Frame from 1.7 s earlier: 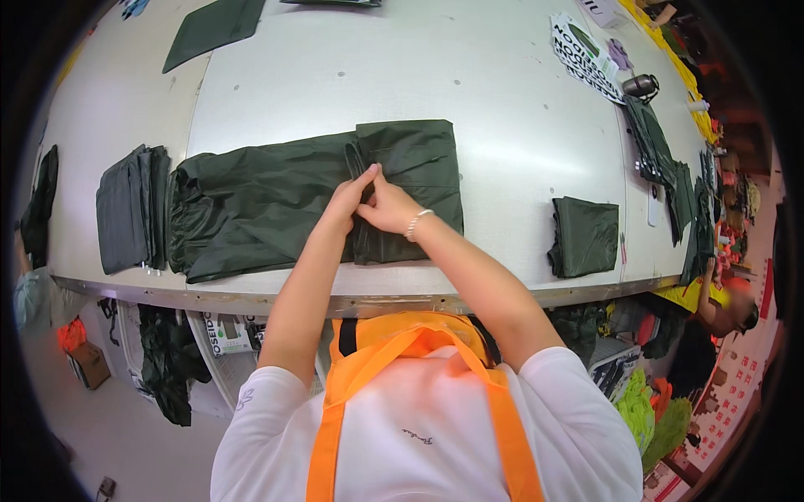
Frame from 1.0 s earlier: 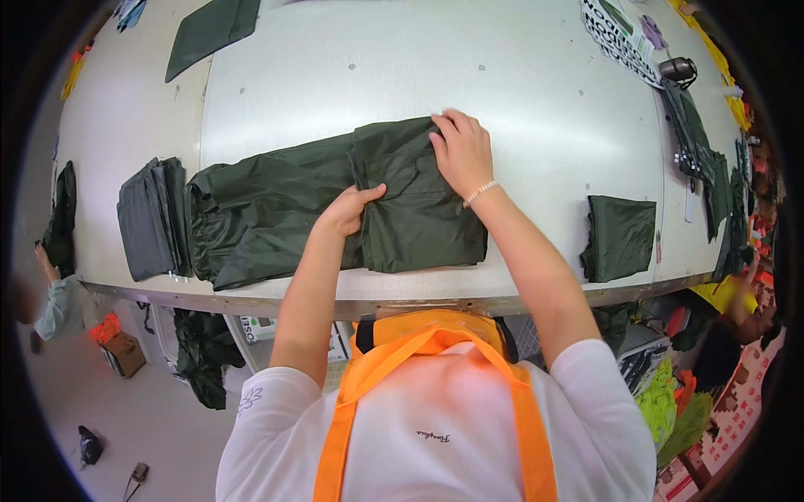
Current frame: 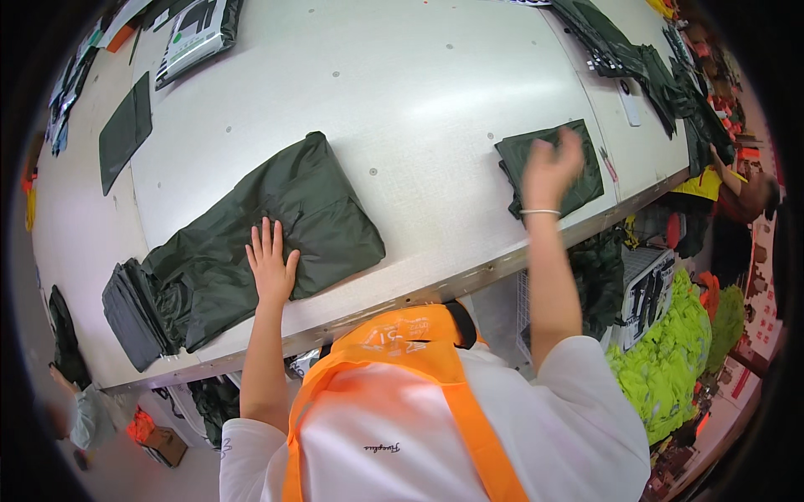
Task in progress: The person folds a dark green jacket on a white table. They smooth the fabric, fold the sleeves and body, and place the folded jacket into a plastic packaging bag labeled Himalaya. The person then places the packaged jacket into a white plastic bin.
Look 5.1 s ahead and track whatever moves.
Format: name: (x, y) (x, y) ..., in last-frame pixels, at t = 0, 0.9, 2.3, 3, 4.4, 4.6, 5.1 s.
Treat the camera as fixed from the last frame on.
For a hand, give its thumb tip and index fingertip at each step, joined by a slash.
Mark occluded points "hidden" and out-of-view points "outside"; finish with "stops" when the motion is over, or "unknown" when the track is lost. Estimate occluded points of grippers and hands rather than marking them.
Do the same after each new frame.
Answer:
folded dark green jacket: (550, 169) (345, 174) (332, 187) (355, 231) (352, 276) (329, 282) (217, 167)
left hand: (294, 250)/(277, 222) (345, 222)/(337, 206) (393, 247)/(396, 239) (388, 300)/(363, 277) (350, 347)/(332, 326) (339, 348)/(322, 325) (237, 214)/(233, 208)
right hand: (533, 152)/(559, 146) (360, 201)/(351, 197) (394, 139)/(369, 126) (437, 228)/(444, 199) (391, 280)/(424, 212) (365, 292)/(393, 221) (204, 216)/(225, 161)

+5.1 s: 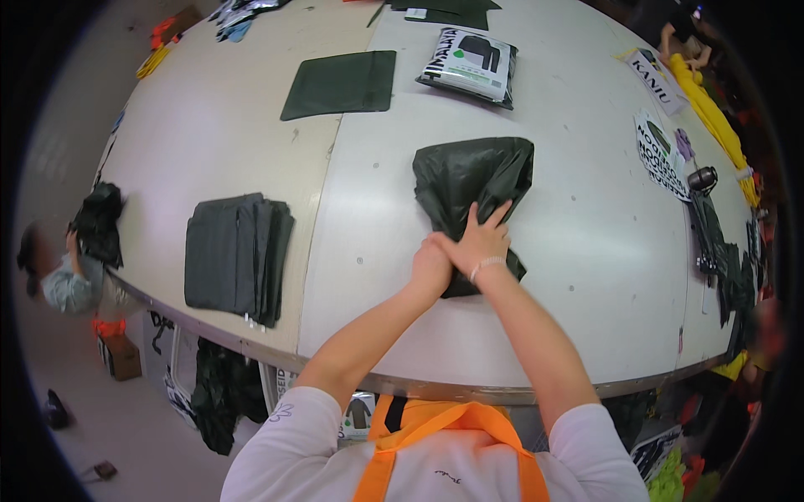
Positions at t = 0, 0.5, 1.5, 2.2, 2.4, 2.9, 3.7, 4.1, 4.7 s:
folded dark green jacket: (472, 207) (473, 199) (494, 296) (554, 342) (547, 367) (508, 384) (484, 349) (501, 329) (511, 336)
green Himalaya packaging bag: (340, 84) (340, 83) (399, 233) (457, 270) (454, 267) (453, 263) (456, 282) (487, 257) (459, 273)
left hand: (448, 254)/(443, 245) (400, 104)/(395, 95) (469, 337)/(465, 291) (472, 326)/(468, 317) (474, 315)/(465, 307) (474, 306)/(462, 304) (405, 329)/(389, 303) (436, 329)/(431, 332) (482, 376)/(480, 377)
right hand: (439, 238)/(482, 208) (452, 224)/(489, 212) (467, 351)/(512, 307) (548, 383)/(564, 353) (545, 411)/(556, 382) (525, 429)/(530, 397) (507, 375)/(506, 347) (517, 361)/(525, 329) (509, 353)/(517, 328)

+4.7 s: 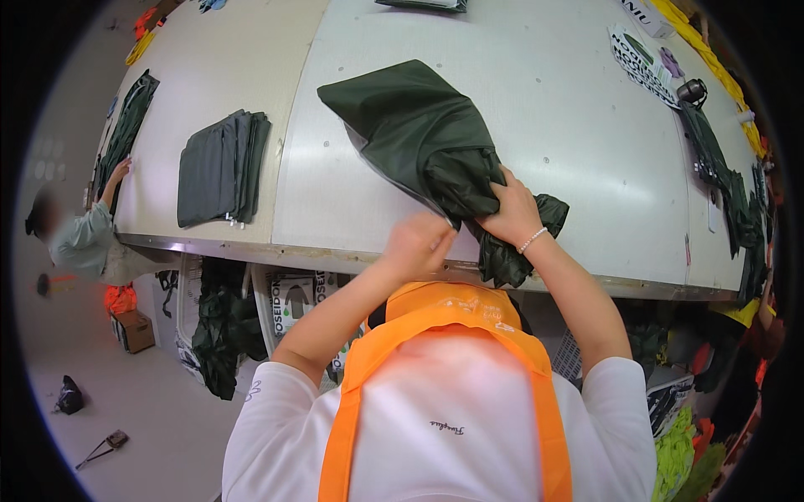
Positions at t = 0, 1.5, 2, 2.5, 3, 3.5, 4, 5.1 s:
folded dark green jacket: (477, 195) (496, 198) (481, 195) (443, 185) (452, 158) (485, 142) (484, 124) hidden
green Himalaya packaging bag: (412, 132) (515, 107) (491, 117) (450, 125) (449, 118) (455, 107) (457, 111) (464, 130)
left hand: (443, 226)/(440, 225) (438, 185)/(445, 141) (449, 210)/(448, 178) (433, 189)/(436, 185) (426, 177)/(432, 170) (473, 179)/(489, 143) (503, 161)/(535, 130) (501, 194)/(509, 188)
right hand: (477, 213)/(484, 188) (518, 136)/(534, 116) (490, 122)/(512, 108) (450, 158)/(461, 149) (460, 188)/(458, 184) (465, 176)/(458, 170) (483, 172)/(475, 164) (520, 207)/(534, 202)

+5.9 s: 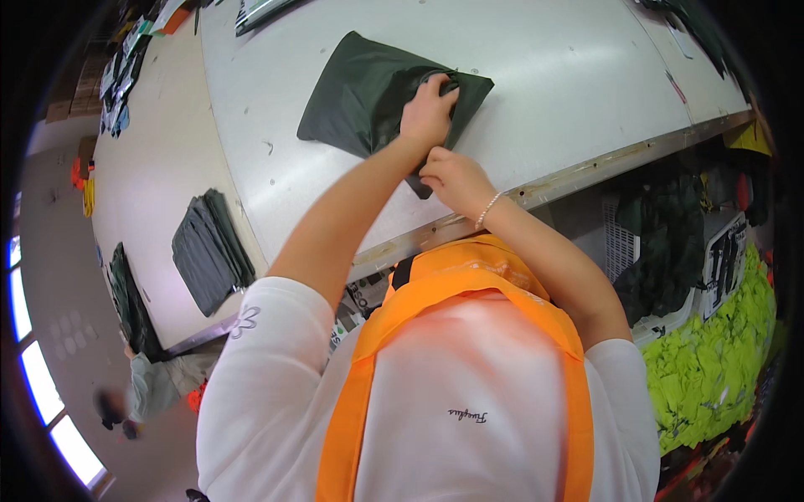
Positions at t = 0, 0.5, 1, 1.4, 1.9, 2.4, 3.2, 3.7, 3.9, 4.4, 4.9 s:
green Himalaya packaging bag: (389, 107) (412, 117) (421, 161) (424, 164) (421, 166) (415, 165) (425, 172) (434, 173) (432, 172) stops
left hand: (449, 115)/(462, 95) (457, 157)/(470, 126) (481, 189)/(481, 133) (481, 135)/(469, 93) (486, 141)/(473, 109) (448, 140)/(447, 118) (434, 111)/(422, 98) (426, 91)/(425, 97) (426, 91)/(424, 98) (427, 88)/(423, 97) (442, 93)/(427, 103)
right hand: (428, 180)/(427, 180) (465, 170)/(464, 170) (495, 193)/(509, 195) (507, 127)/(503, 114) (470, 111)/(471, 111) (463, 116)/(462, 111) (435, 89)/(438, 92) (434, 88)/(438, 89) (437, 91)/(438, 90) (444, 96)/(444, 93) (464, 113)/(466, 114)

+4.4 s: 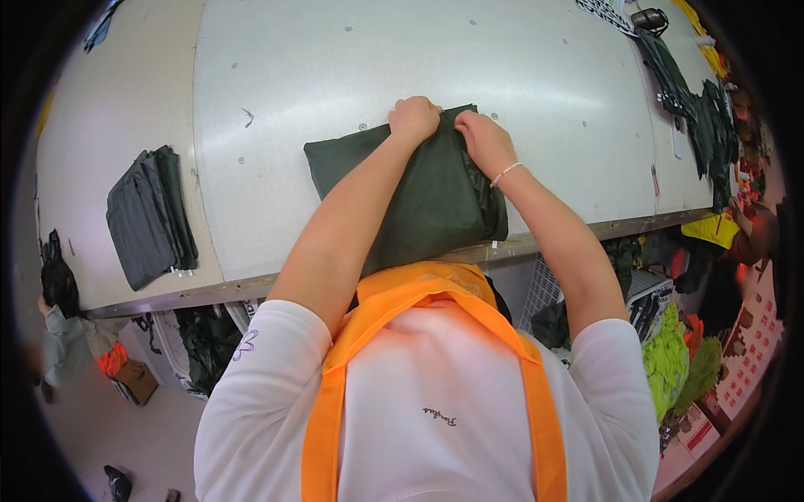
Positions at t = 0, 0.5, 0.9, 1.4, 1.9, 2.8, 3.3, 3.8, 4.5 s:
left hand: (440, 110)/(430, 114) (455, 122)/(433, 123) (447, 113)/(436, 121) (446, 112)/(435, 121) (447, 110)/(434, 124) (450, 116)/(443, 119) (445, 116)/(437, 119) (469, 148)/(433, 119) (464, 132)/(434, 127)
right hand: (459, 128)/(460, 125) (473, 154)/(474, 155) (460, 129)/(456, 125) (457, 123)/(458, 123) (460, 120)/(461, 119) (458, 113)/(458, 111) (471, 150)/(473, 149) (470, 181)/(491, 149) (470, 160)/(471, 155)

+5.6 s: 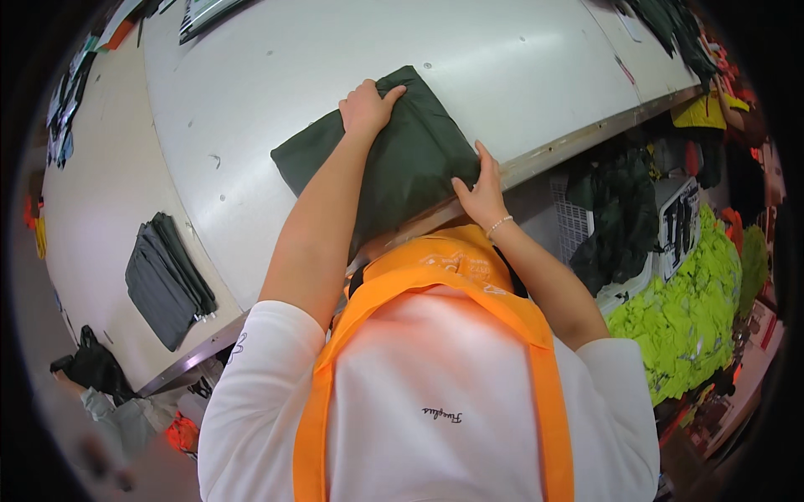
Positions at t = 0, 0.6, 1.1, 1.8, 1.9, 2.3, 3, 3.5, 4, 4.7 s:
green Himalaya packaging bag: (383, 159) (381, 164) (382, 164) (357, 118) (334, 121) (285, 122) (310, 141) (326, 161) (329, 169) (453, 345)
packed Himalaya rainsuit package: (214, 14) (214, 14) (214, 14) (214, 14) (214, 14) (214, 14) (207, 27) (294, 157) (303, 179) (453, 364)
left hand: (403, 91)/(374, 98) (402, 94)/(373, 102) (405, 95)/(374, 101) (443, 169)/(416, 143) (356, 113)/(326, 89) (288, 151)/(242, 145) (290, 191)/(272, 197) (265, 182)/(277, 177) (283, 199)/(290, 203) (456, 379)/(455, 360)
right hand: (455, 180)/(476, 146) (464, 188)/(457, 172) (463, 196)/(469, 197) (455, 79)/(432, 101) (418, 81)/(416, 102) outside outside (416, 202)/(414, 198) (356, 118)/(359, 131) (417, 338)/(415, 324)

